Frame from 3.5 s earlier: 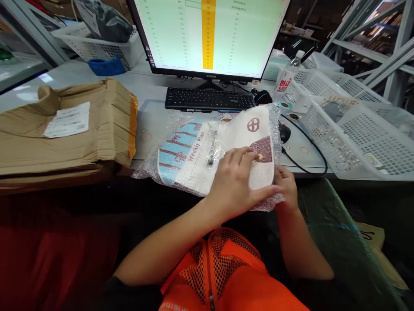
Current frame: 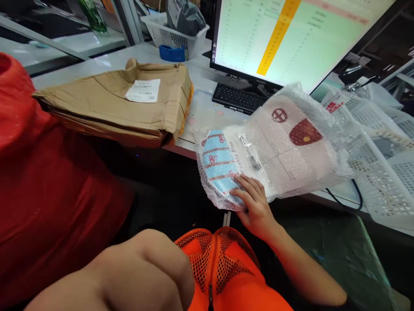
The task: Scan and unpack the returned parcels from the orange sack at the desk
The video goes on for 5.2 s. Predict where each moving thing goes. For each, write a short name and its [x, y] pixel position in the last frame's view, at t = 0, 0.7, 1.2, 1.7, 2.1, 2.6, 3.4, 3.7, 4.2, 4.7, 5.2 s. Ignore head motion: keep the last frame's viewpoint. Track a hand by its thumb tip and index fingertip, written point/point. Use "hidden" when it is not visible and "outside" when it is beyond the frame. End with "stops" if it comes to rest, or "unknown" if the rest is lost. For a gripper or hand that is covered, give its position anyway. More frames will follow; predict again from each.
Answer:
bubble-wrapped weekly planner board: [268, 151] [264, 154] [268, 150] [259, 144] [259, 152] [254, 153] [250, 128] [246, 139] [239, 144] [236, 146] [232, 147]
pen in clear plastic sleeve: [250, 152] [254, 155] [254, 149] [251, 149] [257, 145] [260, 140] [240, 125] [239, 130] [232, 130] [233, 131] [228, 136]
right hand: [237, 203]/[229, 194] [280, 184]/[310, 155] [265, 165]/[274, 149] [255, 171]/[268, 151] [271, 154]/[279, 142] [286, 127]/[296, 122] [281, 119]/[284, 123] [279, 144]/[280, 140] [256, 158]/[261, 151] [279, 143]/[275, 139] [228, 138]/[228, 128]

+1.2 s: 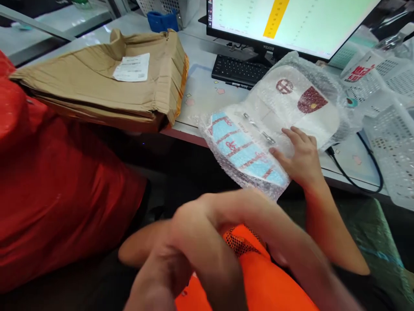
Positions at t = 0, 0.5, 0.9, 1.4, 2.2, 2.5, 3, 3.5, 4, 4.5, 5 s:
bubble-wrapped weekly planner board: [275, 130] [265, 123] [265, 133] [260, 135] [254, 104] [248, 116] [242, 124] [239, 127] [234, 128] [231, 129] [230, 116]
pen in clear plastic sleeve: [260, 130] [256, 131] [263, 126] [267, 121] [244, 103] [242, 109] [235, 109] [236, 112] [231, 118] [232, 117] [224, 108]
right hand: [272, 148]/[283, 129] [260, 155]/[276, 133] [279, 135]/[289, 121] [298, 104]/[311, 96] [292, 93]/[296, 98] [289, 123]/[290, 119] [261, 140]/[268, 132] [288, 120]/[284, 117] [231, 120]/[231, 108] [240, 117]/[237, 108] [276, 106]/[273, 102]

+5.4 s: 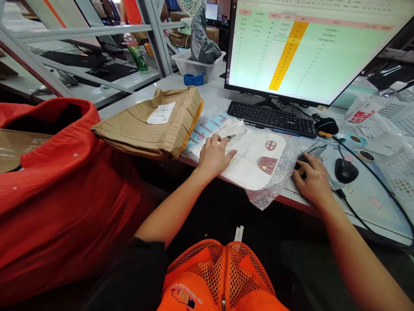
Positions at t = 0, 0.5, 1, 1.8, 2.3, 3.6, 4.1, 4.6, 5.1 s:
bubble-wrapped weekly planner board: [243, 153] [238, 152] [238, 152] [238, 152] [238, 152] [238, 152] [238, 152] [238, 152] [237, 131]
pen in clear plastic sleeve: [234, 135] [235, 136] [269, 142] [277, 164] [267, 163] [270, 179] [270, 174] [247, 162] [234, 142]
crumpled cardboard parcel with white label: [153, 123] [153, 123] [153, 123] [153, 123] [153, 123] [153, 123] [153, 123] [153, 123] [160, 118]
left hand: [234, 152]/[228, 141] [224, 142]/[222, 141] [234, 161]/[231, 160] [234, 191]/[235, 192] [243, 193]/[241, 192] [245, 201]/[243, 201] [235, 193]/[230, 191] [224, 163]/[222, 161] [177, 141]/[174, 117]
right hand: [294, 171]/[294, 163] [299, 163]/[303, 162] [288, 162]/[283, 139] [292, 177]/[290, 170] [280, 174]/[279, 173] [300, 183]/[327, 182] [307, 182]/[313, 166] [274, 153]/[278, 148] [249, 167]/[240, 161]

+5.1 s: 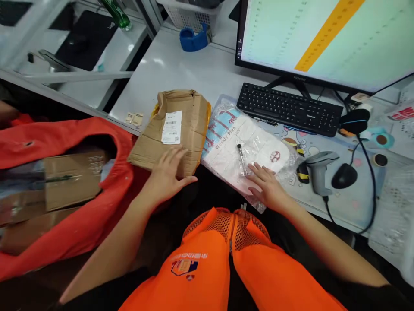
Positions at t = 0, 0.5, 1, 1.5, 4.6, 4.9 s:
bubble-wrapped weekly planner board: [245, 151] [250, 158] [240, 156] [218, 140] hidden hidden
pen in clear plastic sleeve: [241, 159] [243, 162] [239, 163] [211, 143] hidden hidden
crumpled cardboard parcel with white label: [172, 134] [175, 132] [162, 130] [168, 125] [172, 129] [173, 129]
left hand: [194, 177]/[187, 152] [199, 168]/[188, 148] [182, 158]/[173, 137] [197, 152]/[193, 130] [150, 137]/[139, 126] [155, 135]/[144, 128]
right hand: [251, 187]/[245, 180] [268, 187]/[281, 173] [256, 188]/[266, 179] [228, 185]/[231, 179] unknown

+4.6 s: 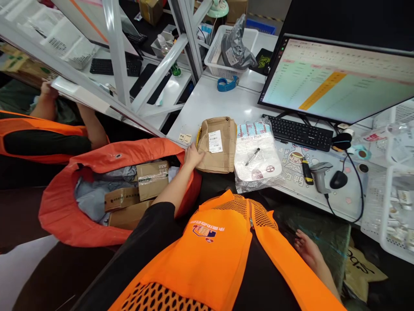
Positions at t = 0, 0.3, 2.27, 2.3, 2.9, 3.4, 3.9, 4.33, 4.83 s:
crumpled cardboard parcel with white label: [216, 145] [214, 145] [203, 143] stops
black smartphone: hidden hidden [281, 178] [280, 178] [275, 175] [271, 176] [269, 175] [261, 174] [261, 172]
left hand: [205, 151]/[195, 143] [205, 149]/[194, 144] [191, 146]/[183, 143] [192, 145]/[183, 143] [193, 146]/[183, 144] [192, 145]/[183, 143] [189, 139]/[184, 133] [252, 163]/[254, 147] [255, 170]/[256, 156]

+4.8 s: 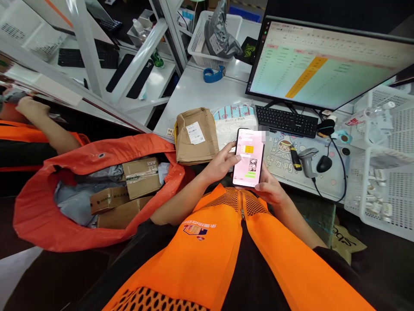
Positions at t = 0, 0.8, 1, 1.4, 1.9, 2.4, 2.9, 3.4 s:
black smartphone: [249, 158] [245, 156] [243, 134] [242, 111] [236, 113] stops
left hand: [243, 156]/[244, 144] [242, 169]/[249, 161] [244, 147]/[247, 152] [249, 126]/[256, 129] [241, 125]/[250, 131] [241, 126]/[250, 130] [241, 127]/[249, 127] [242, 130]/[250, 136]
right hand: [253, 188]/[250, 154] [261, 159]/[247, 146] [272, 118]/[261, 115] [269, 91]/[265, 80] [258, 99]/[255, 79] [258, 105]/[254, 81] [258, 108]/[254, 82] [260, 108]/[256, 86]

